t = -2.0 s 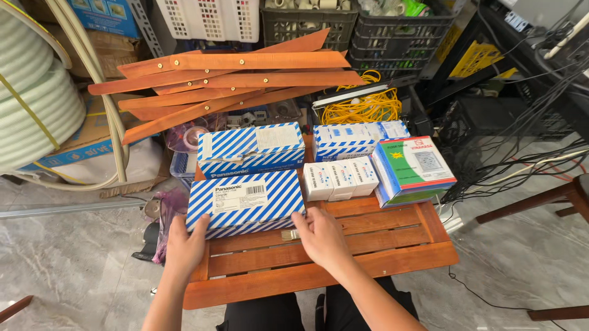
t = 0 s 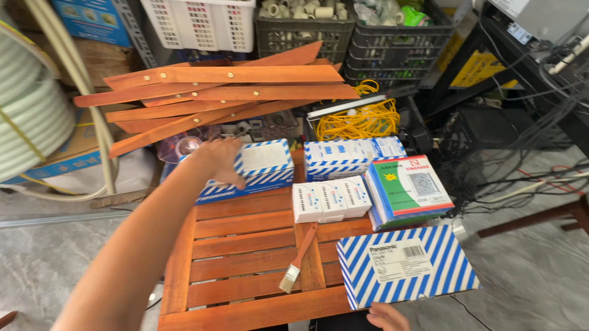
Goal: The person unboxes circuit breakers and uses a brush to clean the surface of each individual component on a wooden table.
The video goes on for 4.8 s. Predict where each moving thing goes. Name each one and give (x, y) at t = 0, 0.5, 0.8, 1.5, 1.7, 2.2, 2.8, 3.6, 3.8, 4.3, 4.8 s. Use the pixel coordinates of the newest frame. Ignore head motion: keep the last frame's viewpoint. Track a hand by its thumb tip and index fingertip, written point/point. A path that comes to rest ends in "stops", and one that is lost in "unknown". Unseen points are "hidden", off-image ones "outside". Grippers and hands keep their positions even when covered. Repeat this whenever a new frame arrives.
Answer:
narrow blue-striped circuit breaker box: (241, 170) (219, 217) (220, 222) (207, 218) (209, 218) (233, 188) (244, 170) (244, 169) (242, 168) (244, 164) (248, 164)
pack of small white boxes: (330, 200) (330, 200) (330, 200) (330, 200) (330, 198) (332, 195) (330, 193) (318, 197) stops
left hand: (243, 190)/(243, 145) (220, 241)/(214, 200) (214, 251)/(213, 208) (215, 241)/(205, 200) (220, 239)/(209, 196) (235, 209)/(232, 167) (240, 191)/(248, 149) (212, 177)/(218, 149) (203, 137)/(199, 130) (220, 168)/(210, 149) (223, 198)/(204, 164)
right hand: (378, 323)/(370, 309) (355, 323)/(353, 318) outside (330, 238)/(327, 208) (309, 225)/(292, 192) (309, 221)/(296, 199) (298, 217)/(299, 186) (252, 205)/(243, 180) (249, 203)/(243, 178) (249, 217)/(246, 194) (261, 189)/(254, 183)

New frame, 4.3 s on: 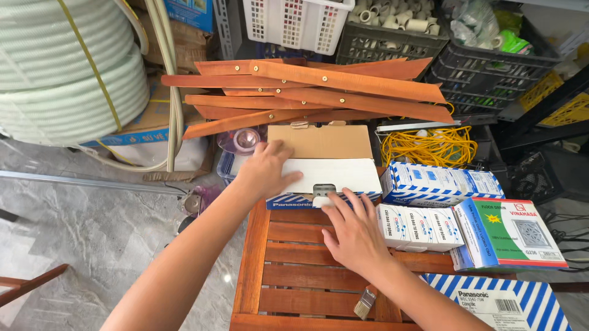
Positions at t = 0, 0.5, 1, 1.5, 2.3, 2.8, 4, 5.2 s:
pair of white circuit breakers: hidden hidden hidden hidden (306, 178) (306, 178) (307, 175) (316, 158)
pair of white circuit breakers: hidden hidden hidden hidden (341, 181) (341, 181) (339, 176) (366, 170)
left hand: (300, 176)/(291, 153) (300, 207)/(283, 168) (325, 196)/(292, 153) (318, 198)/(299, 150) (279, 186)/(274, 166) (292, 183)/(294, 161) (312, 187)/(304, 168) (322, 164)/(309, 136)
right hand: (325, 232)/(325, 208) (346, 207)/(337, 198) (348, 176)/(358, 157) (372, 146)/(375, 141) (365, 219)/(361, 200) (368, 190)/(360, 177) (334, 192)/(340, 170) (369, 175)/(371, 146)

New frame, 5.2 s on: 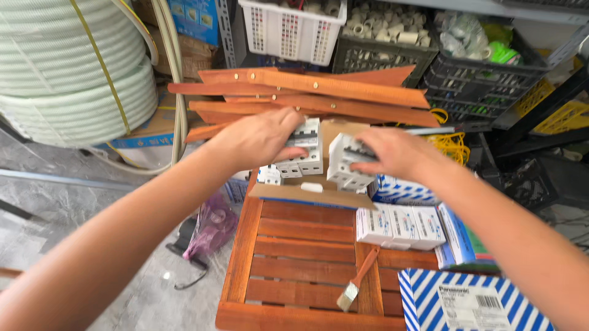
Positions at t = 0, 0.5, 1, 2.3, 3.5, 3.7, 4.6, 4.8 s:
pair of white circuit breakers: (300, 147) (289, 255) (297, 249) stops
pair of white circuit breakers: (351, 163) (340, 249) (334, 248) (334, 251) (334, 251) (334, 251) (329, 251) (328, 252)
white two-pole circuit breaker: (270, 174) (270, 174) (270, 174) (277, 164) (257, 253) (262, 249) (268, 248) (279, 250)
white two-pole circuit breaker: (350, 176) (350, 176) (350, 176) (343, 172) (376, 267) (367, 260) (354, 252) (352, 261)
left hand: (306, 154)/(295, 128) (298, 266)/(284, 242) (310, 266)/(298, 233) (272, 174)/(276, 164) (256, 258)/(268, 233) (262, 254)/(272, 232) (282, 273)/(281, 223) (291, 287)/(292, 221)
right hand: (354, 167)/(357, 140) (336, 262)/(342, 231) (329, 264)/(336, 236) (343, 181)/(349, 161) (379, 279)/(373, 251) (368, 271)/(364, 245) (351, 261)/(348, 235) (338, 290)/(340, 228)

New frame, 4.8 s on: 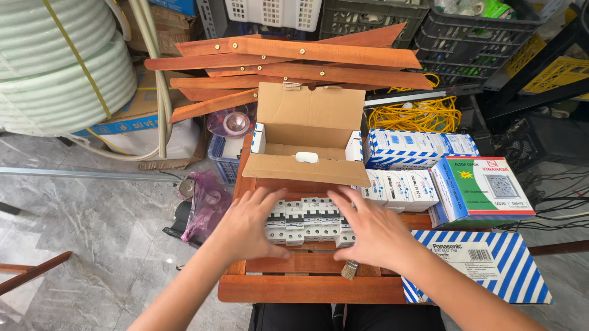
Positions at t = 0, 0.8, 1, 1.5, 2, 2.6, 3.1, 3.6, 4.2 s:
paintbrush with orange handle: (351, 267) (351, 267) (351, 267) (356, 252) (361, 302) outside outside outside outside
white two-pole circuit breaker: (272, 221) (265, 221) (263, 221) (259, 221) (270, 240) (328, 235) (354, 225) (370, 230) (367, 243)
left hand: (288, 256)/(284, 194) (301, 250)/(302, 204) (295, 254)/(294, 192) (270, 252)/(256, 197) (297, 273)/(269, 209) (306, 229)/(304, 190) (342, 210)/(361, 206) (351, 212)/(380, 203) (347, 229)/(370, 231)
right hand: (333, 255)/(333, 197) (324, 249)/(326, 203) (338, 243)/(342, 212) (379, 263)/(352, 247) (365, 295)/(360, 277) (426, 314)/(402, 296) (434, 304)/(428, 282) (445, 305)/(437, 293) (419, 312)/(415, 302)

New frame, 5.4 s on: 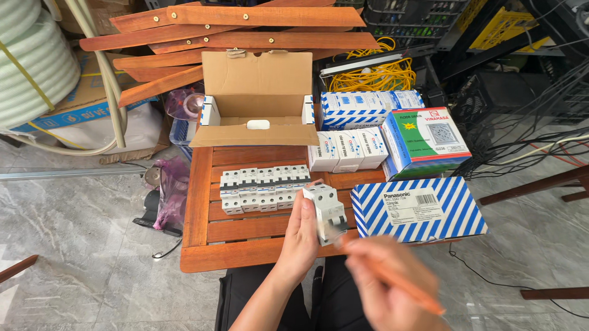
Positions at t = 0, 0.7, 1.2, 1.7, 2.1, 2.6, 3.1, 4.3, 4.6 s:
paintbrush with orange handle: (387, 271) (406, 258) (414, 259) (427, 245) (415, 260) (366, 269) (358, 263) (420, 251) (391, 265)
white two-pole circuit breaker: (328, 213) (331, 224) (329, 231) (325, 237) (309, 228) (313, 205) (318, 202) (323, 203) (326, 207)
left hand: (307, 201)/(323, 185) (307, 207)/(328, 188) (309, 217)/(326, 194) (310, 221)/(317, 214) (293, 224)/(304, 199) (292, 191)/(314, 167) (298, 188)/(316, 164) (309, 199)/(321, 166) (313, 205)/(327, 170)
right hand: (357, 254)/(352, 245) (377, 247)/(371, 241) (388, 246)/(382, 242) (401, 239)/(395, 230) (390, 249)/(388, 236) (340, 253)/(336, 245) (344, 251)/(339, 240) (391, 229)/(388, 223) (368, 249)/(361, 240)

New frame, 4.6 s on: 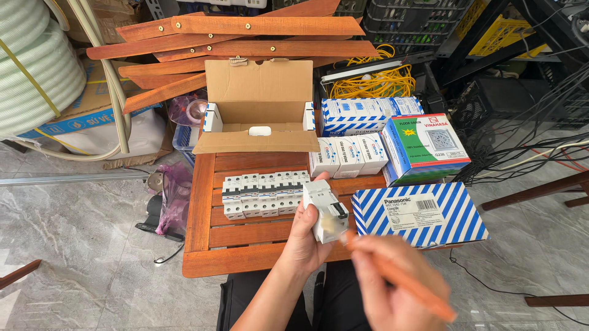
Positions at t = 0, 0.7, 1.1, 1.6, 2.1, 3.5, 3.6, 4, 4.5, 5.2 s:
paintbrush with orange handle: (387, 267) (432, 264) (405, 255) (395, 252) (391, 255) (368, 280) (402, 264) (389, 278) (379, 278) (413, 268)
white two-pole circuit breaker: (325, 211) (326, 215) (319, 212) (319, 211) (323, 215) (328, 212) (322, 218) (326, 218) (320, 215) (322, 223)
left hand: (311, 209)/(325, 174) (312, 221)/(322, 182) (298, 198)/(323, 181) (293, 191)/(327, 186) (298, 194)/(325, 184) (315, 216)/(328, 179) (310, 214)/(326, 177) (318, 222)/(327, 192) (305, 214)/(320, 181) (305, 222)/(321, 189)
right hand: (364, 251)/(357, 242) (398, 246)/(393, 238) (376, 243)/(373, 237) (369, 238)/(366, 231) (367, 237)/(366, 228) (351, 258)/(347, 249) (373, 247)/(370, 238) (364, 260)/(359, 255) (357, 260)/(353, 255) (385, 249)/(381, 242)

